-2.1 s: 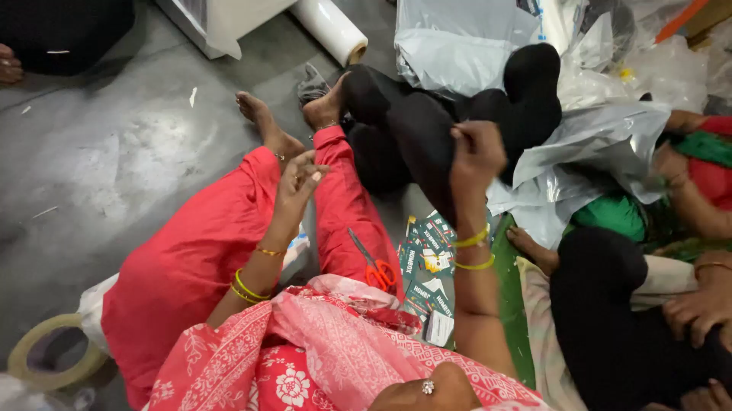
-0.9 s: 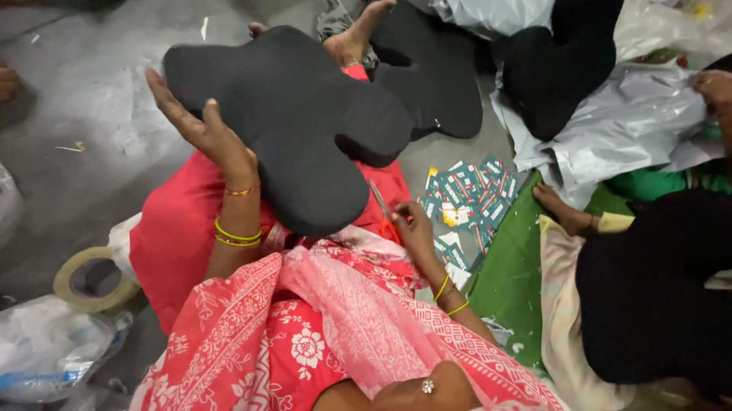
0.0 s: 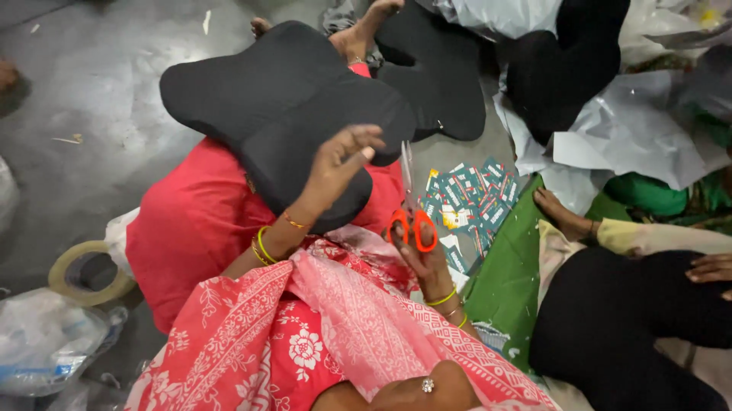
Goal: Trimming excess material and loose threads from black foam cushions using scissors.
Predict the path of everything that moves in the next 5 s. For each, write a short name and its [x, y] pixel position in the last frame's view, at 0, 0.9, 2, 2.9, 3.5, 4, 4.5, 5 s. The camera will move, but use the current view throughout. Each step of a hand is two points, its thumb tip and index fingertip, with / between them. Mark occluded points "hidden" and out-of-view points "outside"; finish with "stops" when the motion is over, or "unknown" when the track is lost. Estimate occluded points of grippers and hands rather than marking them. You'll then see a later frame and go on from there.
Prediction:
orange-handled scissors: [411, 208] [382, 226] [386, 233] [387, 232] [391, 227] [391, 226] [390, 226] [389, 219]
left hand: [368, 151]/[374, 135] [378, 178]/[379, 178] [372, 190]/[372, 187] [367, 194]/[371, 190] [369, 185]/[374, 174] [380, 181]/[377, 174] [365, 173]/[363, 165] [377, 178]/[376, 169]
right hand: [427, 224]/[411, 217] [411, 238]/[380, 214] [416, 250]/[389, 230] [413, 250]/[392, 227] [415, 248]/[393, 223] [380, 245]/[397, 218] [380, 252]/[398, 220] [410, 240]/[392, 216]

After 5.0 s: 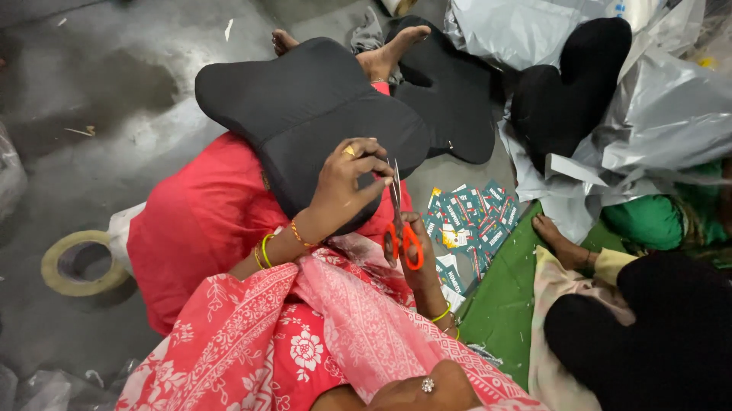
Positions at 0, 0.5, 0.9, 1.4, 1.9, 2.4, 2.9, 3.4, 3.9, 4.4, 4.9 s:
left hand: [388, 181]/[387, 172] [387, 183]/[383, 177] [386, 186]/[382, 178] [370, 164]/[363, 159] [357, 145]/[356, 138] [329, 124]/[326, 126] [282, 95]/[288, 106] [218, 81]/[205, 71] [224, 85]/[220, 67] [268, 91]/[255, 75] [387, 184]/[376, 181]
right hand: [415, 246]/[398, 221] [379, 248]/[400, 219] [380, 248]/[402, 221] [393, 252]/[400, 225] [410, 251]/[403, 224] [408, 250]/[404, 222] [408, 250]/[403, 221] [405, 252]/[401, 220] [405, 252]/[400, 220] [423, 248]/[398, 225] [426, 238]/[388, 228]

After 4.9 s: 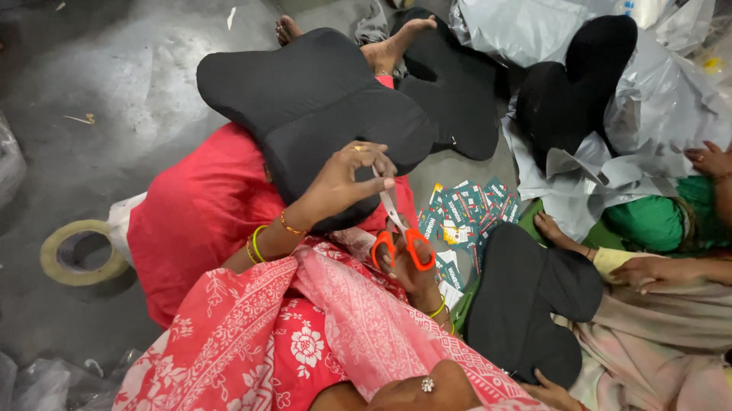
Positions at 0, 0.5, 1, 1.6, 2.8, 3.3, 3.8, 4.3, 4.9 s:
orange-handled scissors: [397, 226] [403, 226] [411, 201] [420, 201] [426, 204] [419, 209] [419, 208] [417, 211] [419, 216]
left hand: [391, 184]/[379, 181] [309, 108]/[317, 122] [373, 166]/[370, 163] [371, 188]/[372, 178] [370, 164]/[367, 162] [378, 194]/[379, 187] [369, 173]/[370, 171] [375, 185]/[374, 181] [289, 101]/[280, 123]
right hand: [427, 240]/[389, 228] [404, 253]/[405, 223] [408, 228]/[422, 203] [428, 219]/[433, 199] [434, 224]/[438, 201] [427, 230]/[430, 207] [432, 229]/[435, 205] [427, 232]/[427, 210] [426, 238]/[431, 214]

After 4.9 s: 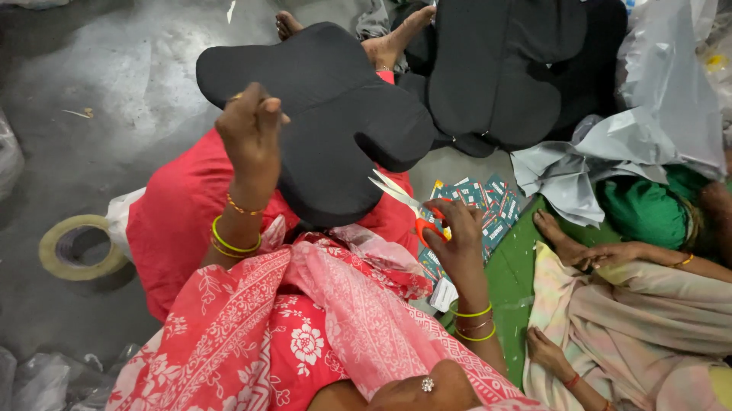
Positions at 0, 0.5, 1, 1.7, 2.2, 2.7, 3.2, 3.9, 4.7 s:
black foam cushion: [318, 110] [318, 110] [318, 110] [318, 110] [318, 110] [318, 110] [318, 110] [318, 110] [342, 103]
left hand: [277, 96]/[270, 118] [265, 79]/[255, 68] [206, 76]/[165, 24] [370, 185]/[366, 175] [361, 196]/[370, 187] [355, 164]/[363, 158] [335, 135]/[346, 134] [345, 130]/[346, 145] [264, 75]/[268, 57]
right hand: [424, 230]/[429, 206] [418, 226]/[424, 200] [413, 226]/[420, 203] [412, 223]/[419, 201] [416, 224]/[421, 202] [431, 220]/[436, 199] [420, 227]/[424, 206] [432, 223]/[399, 212] [405, 207]/[416, 183]

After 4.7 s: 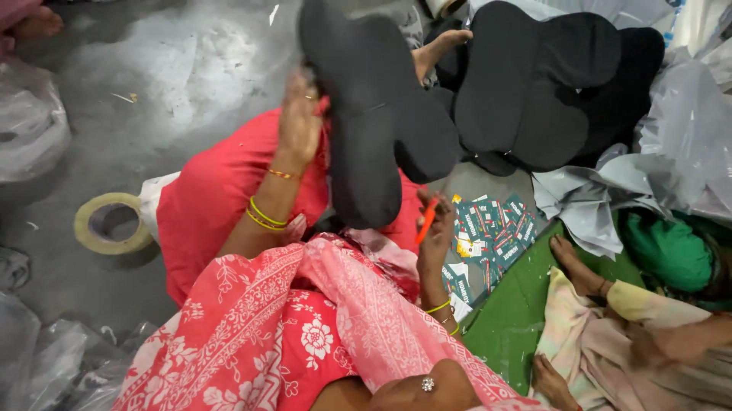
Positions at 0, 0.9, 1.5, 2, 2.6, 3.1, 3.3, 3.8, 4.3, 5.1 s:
black foam cushion: [371, 112] [397, 131] [392, 136] [382, 142] stops
orange-handled scissors: [430, 215] [463, 223] [409, 268] [421, 264] [416, 254] [415, 250] [416, 250] [409, 250] [408, 250] [403, 246]
left hand: [299, 82]/[304, 65] [394, 173]/[382, 162] [383, 213]/[383, 217] [379, 224]/[377, 223] [379, 224]/[382, 223] [379, 220]/[379, 221] [377, 220]/[377, 222] [378, 221]/[382, 222] [375, 222]/[383, 220] [376, 223]/[377, 223]
right hand: [423, 217]/[436, 194] [446, 221]/[479, 205] [407, 285]/[413, 262] [429, 284]/[427, 260] [417, 274]/[416, 254] [415, 267]/[416, 250] [415, 266]/[417, 250] [407, 266]/[411, 246] [407, 266]/[410, 248] [405, 261]/[405, 243]

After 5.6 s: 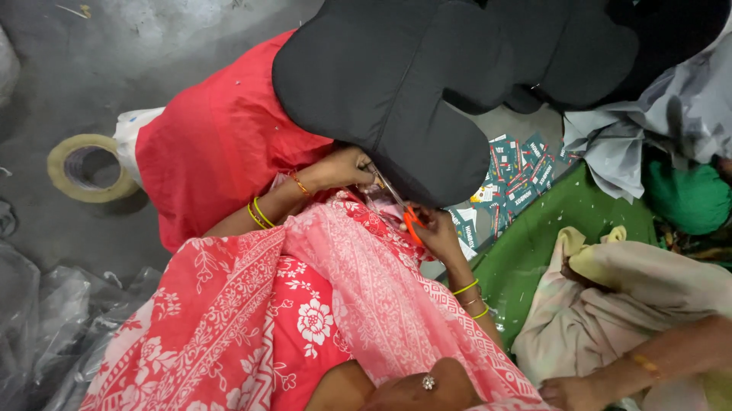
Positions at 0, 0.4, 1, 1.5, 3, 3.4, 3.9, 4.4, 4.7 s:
black foam cushion: [393, 91] [395, 92] [395, 91] [397, 90] [392, 93] [402, 92] [424, 132] [389, 115] [373, 110]
orange-handled scissors: [405, 210] [405, 211] [407, 210] [406, 208] [471, 193] [482, 186] [591, 193] [526, 216] [512, 202]
left hand: [374, 182]/[374, 182] [372, 181]/[374, 181] [373, 181]/[374, 179] [373, 181]/[373, 180] [353, 143]/[336, 116] [351, 122]/[362, 101] [516, 71]/[510, 0] [461, 39]/[441, 19] [450, 41]/[428, 22]
right hand: [408, 221]/[407, 206] [403, 224]/[405, 208] [404, 225]/[408, 207] [405, 224]/[406, 206] [461, 189]/[486, 175] [475, 186]/[486, 174] [576, 219]/[568, 187] [520, 232]/[558, 212] [508, 227]/[535, 202]

